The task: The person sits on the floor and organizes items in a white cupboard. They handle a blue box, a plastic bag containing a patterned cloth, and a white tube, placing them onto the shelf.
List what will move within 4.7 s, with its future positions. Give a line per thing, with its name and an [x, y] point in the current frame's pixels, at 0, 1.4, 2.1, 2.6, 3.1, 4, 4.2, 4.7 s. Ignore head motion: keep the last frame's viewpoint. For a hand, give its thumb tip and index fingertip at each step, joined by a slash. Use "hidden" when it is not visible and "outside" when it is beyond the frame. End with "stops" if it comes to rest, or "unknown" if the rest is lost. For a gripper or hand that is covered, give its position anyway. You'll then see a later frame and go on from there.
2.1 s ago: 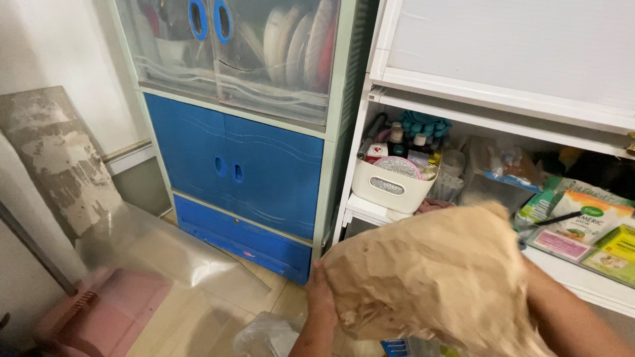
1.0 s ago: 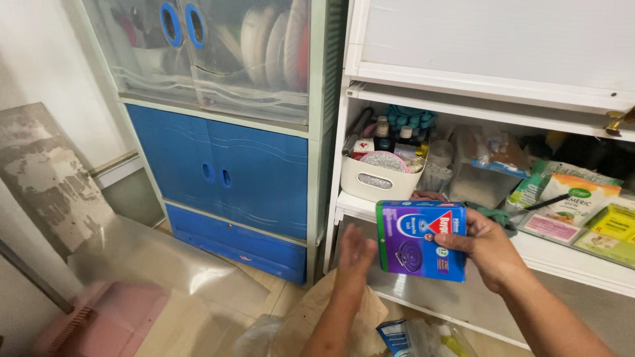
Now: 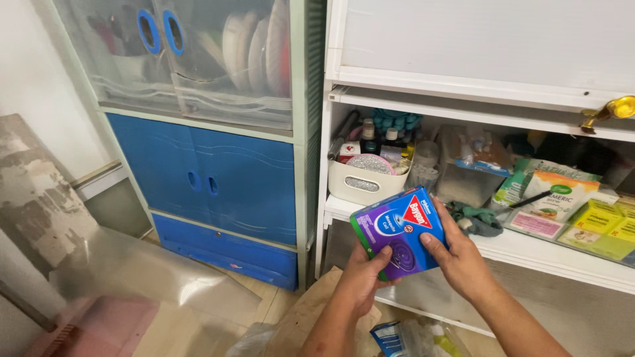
blue and purple Baygon box: [400, 234] [402, 226] [388, 255] [387, 254] [413, 240] [413, 257] [413, 248] [415, 233]
clear plastic bag: hidden outside outside [364, 353] [363, 265] [371, 279] [368, 275] [386, 289]
left hand: [391, 249]/[380, 232] [353, 210]/[378, 227] [373, 340]/[373, 340] [360, 338]/[369, 331] [351, 247]/[353, 231] [350, 235]/[361, 238] [344, 244]/[346, 237] [396, 286]/[398, 267]
right hand: [422, 238]/[438, 202] [418, 233]/[414, 216] [402, 264]/[401, 245] [401, 268]/[402, 254] [433, 251]/[426, 242] [435, 263]/[420, 263] [436, 257]/[420, 254] [439, 243]/[419, 237]

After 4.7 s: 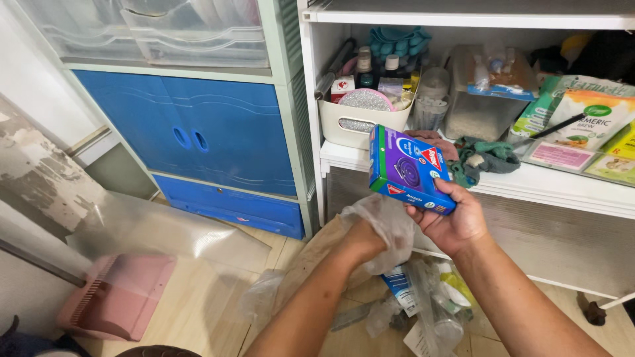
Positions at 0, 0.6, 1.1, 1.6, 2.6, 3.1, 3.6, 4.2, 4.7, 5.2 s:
brown paper bag: [316, 263] [316, 263] [316, 263] [316, 263] [316, 263] [316, 263] [316, 263] [316, 263] [372, 201] [375, 200]
blue and purple Baygon box: [412, 171] [463, 168] [427, 192] [391, 232] [429, 288] [430, 289] [440, 285] [428, 295] [430, 299] [423, 291]
clear plastic bag: [382, 233] [410, 211] [383, 221] [386, 292] [386, 286] [387, 286] [388, 291] [383, 292] [378, 301] [378, 301]
small clear plastic bag: hidden [318, 198] [338, 226] [339, 245] hidden hidden hidden [344, 324] stops
left hand: [396, 228]/[398, 209] [303, 192]/[310, 185] [328, 221]/[333, 218] [329, 233]/[324, 233] [373, 287]/[375, 277] [377, 274]/[380, 269] [392, 267]/[394, 254] [370, 272]/[363, 259] [371, 261]/[378, 236] [363, 255]/[362, 245]
right hand: [442, 179]/[421, 175] [486, 176]/[476, 170] [452, 199]/[442, 195] [408, 237]/[406, 226] [435, 299]/[445, 300] [437, 301]/[454, 295] [397, 280]/[389, 276] [440, 291]/[442, 280] [438, 310]/[456, 311] [427, 280]/[435, 266]

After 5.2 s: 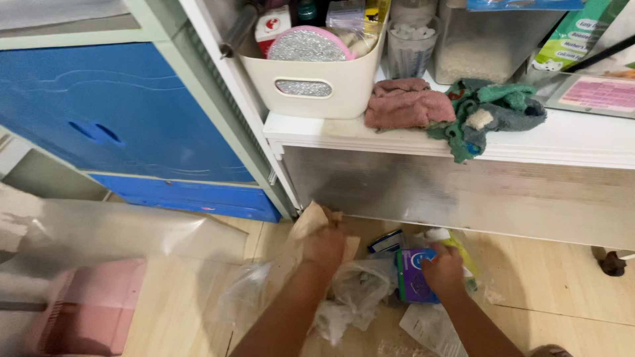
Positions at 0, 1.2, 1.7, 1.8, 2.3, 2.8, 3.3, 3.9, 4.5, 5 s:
brown paper bag: [310, 243] [340, 188] [301, 235] [291, 232] [223, 293] stops
small clear plastic bag: [332, 321] [332, 321] [332, 321] [332, 321] [330, 311] [340, 257] [342, 215] [377, 223] [391, 265] [442, 197]
left hand: [340, 249]/[339, 235] [230, 212]/[240, 210] [262, 248]/[277, 252] [264, 256]/[274, 259] [330, 314]/[330, 312] [322, 236]/[328, 222] [281, 205]/[286, 197] [392, 251]/[397, 225] [421, 242]/[423, 236] [386, 230]/[389, 221]
right hand: [422, 259]/[431, 241] [391, 237]/[394, 206] [341, 261]/[338, 228] [338, 256]/[332, 222] [338, 266]/[335, 253] [364, 252]/[353, 249] [402, 234]/[396, 221] [438, 219]/[429, 222] [435, 223]/[432, 227] [520, 188]/[514, 186]

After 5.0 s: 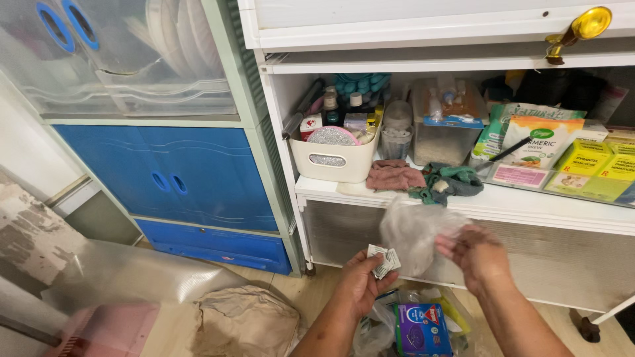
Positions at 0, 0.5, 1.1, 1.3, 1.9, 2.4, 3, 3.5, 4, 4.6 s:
small clear plastic bag: [417, 234] [436, 223] [439, 245] [432, 255] [387, 265] [361, 263] [388, 292] [376, 280] [368, 266] [362, 257]
small white sachets: [383, 261] [387, 246] hidden hidden hidden hidden hidden hidden hidden hidden
left hand: [381, 255]/[383, 250] [374, 242]/[382, 231] [379, 237]/[384, 247] [413, 248]/[405, 250] [364, 252]/[357, 246] [328, 270]/[329, 262] [366, 292]/[364, 285] [365, 290]/[353, 285] [347, 282]/[355, 282] [347, 285]/[349, 265]
right hand: [465, 230]/[462, 230] [487, 227]/[484, 227] [481, 237]/[470, 222] [465, 238]/[452, 230] [411, 268]/[412, 251] [400, 279]/[385, 262] [421, 297]/[421, 293] [436, 330]/[444, 335] [430, 336]/[435, 342] [427, 327]/[437, 320]

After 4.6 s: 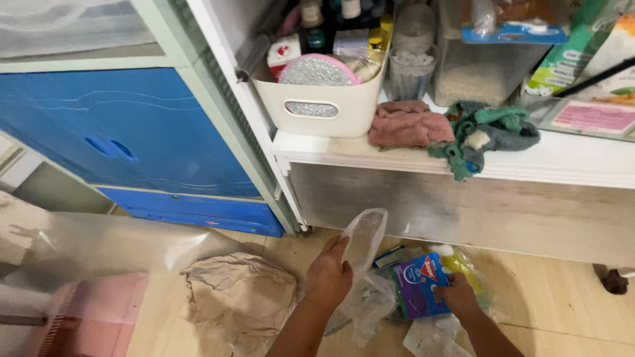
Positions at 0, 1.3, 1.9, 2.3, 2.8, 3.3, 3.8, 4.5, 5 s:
blue and purple Baygon box: [422, 287] [439, 249] [407, 222] [453, 214] [428, 216] [401, 222] [355, 214] [404, 221] [357, 210]
small clear plastic bag: [362, 243] [357, 257] [407, 231] [467, 229] [457, 237] [428, 242] [385, 237] [412, 217] [361, 213]
left hand: [343, 264]/[345, 239] [390, 308]/[407, 256] [464, 351]/[508, 288] [420, 290]/[398, 257] [433, 252]/[410, 232] [379, 225]/[379, 223] [344, 215]/[352, 220] [384, 243]/[387, 245] [364, 225]/[364, 226]
right hand: [434, 289]/[445, 279] [462, 236]/[449, 233] [449, 229]/[434, 227] [477, 230]/[455, 199] [440, 230]/[424, 218] [429, 245]/[418, 218] [430, 302]/[478, 162] [450, 228]/[440, 205] [457, 229]/[433, 204]

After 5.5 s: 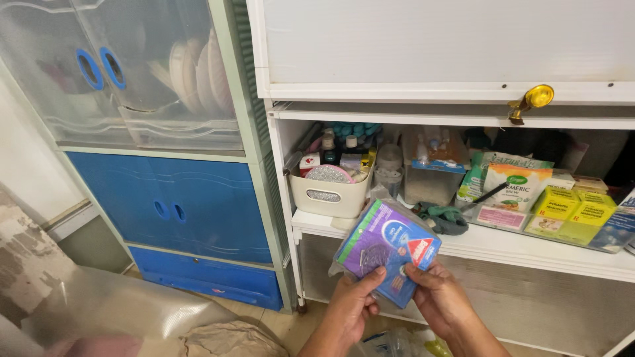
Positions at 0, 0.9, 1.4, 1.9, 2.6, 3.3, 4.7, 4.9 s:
blue and purple Baygon box: [388, 252] [409, 224] [398, 189] [400, 158] [424, 151] [444, 146] stops
small clear plastic bag: [386, 250] [407, 223] [395, 188] [398, 156] [423, 151] [444, 147] stops
blue and brown blister pack: [438, 152] [438, 152] [438, 152] [467, 134] [455, 130] hidden hidden hidden
left hand: [382, 269]/[379, 271] [400, 247]/[393, 243] [390, 191]/[379, 191] [385, 151]/[382, 154] [426, 115]/[422, 115] [405, 182]/[410, 191] [360, 338]/[356, 340] [369, 331]/[364, 335]
right hand: [411, 264]/[403, 255] [439, 240]/[437, 232] [474, 170]/[466, 181] [498, 141]/[494, 140] [497, 141]/[491, 139] [455, 149]/[461, 140] outside outside

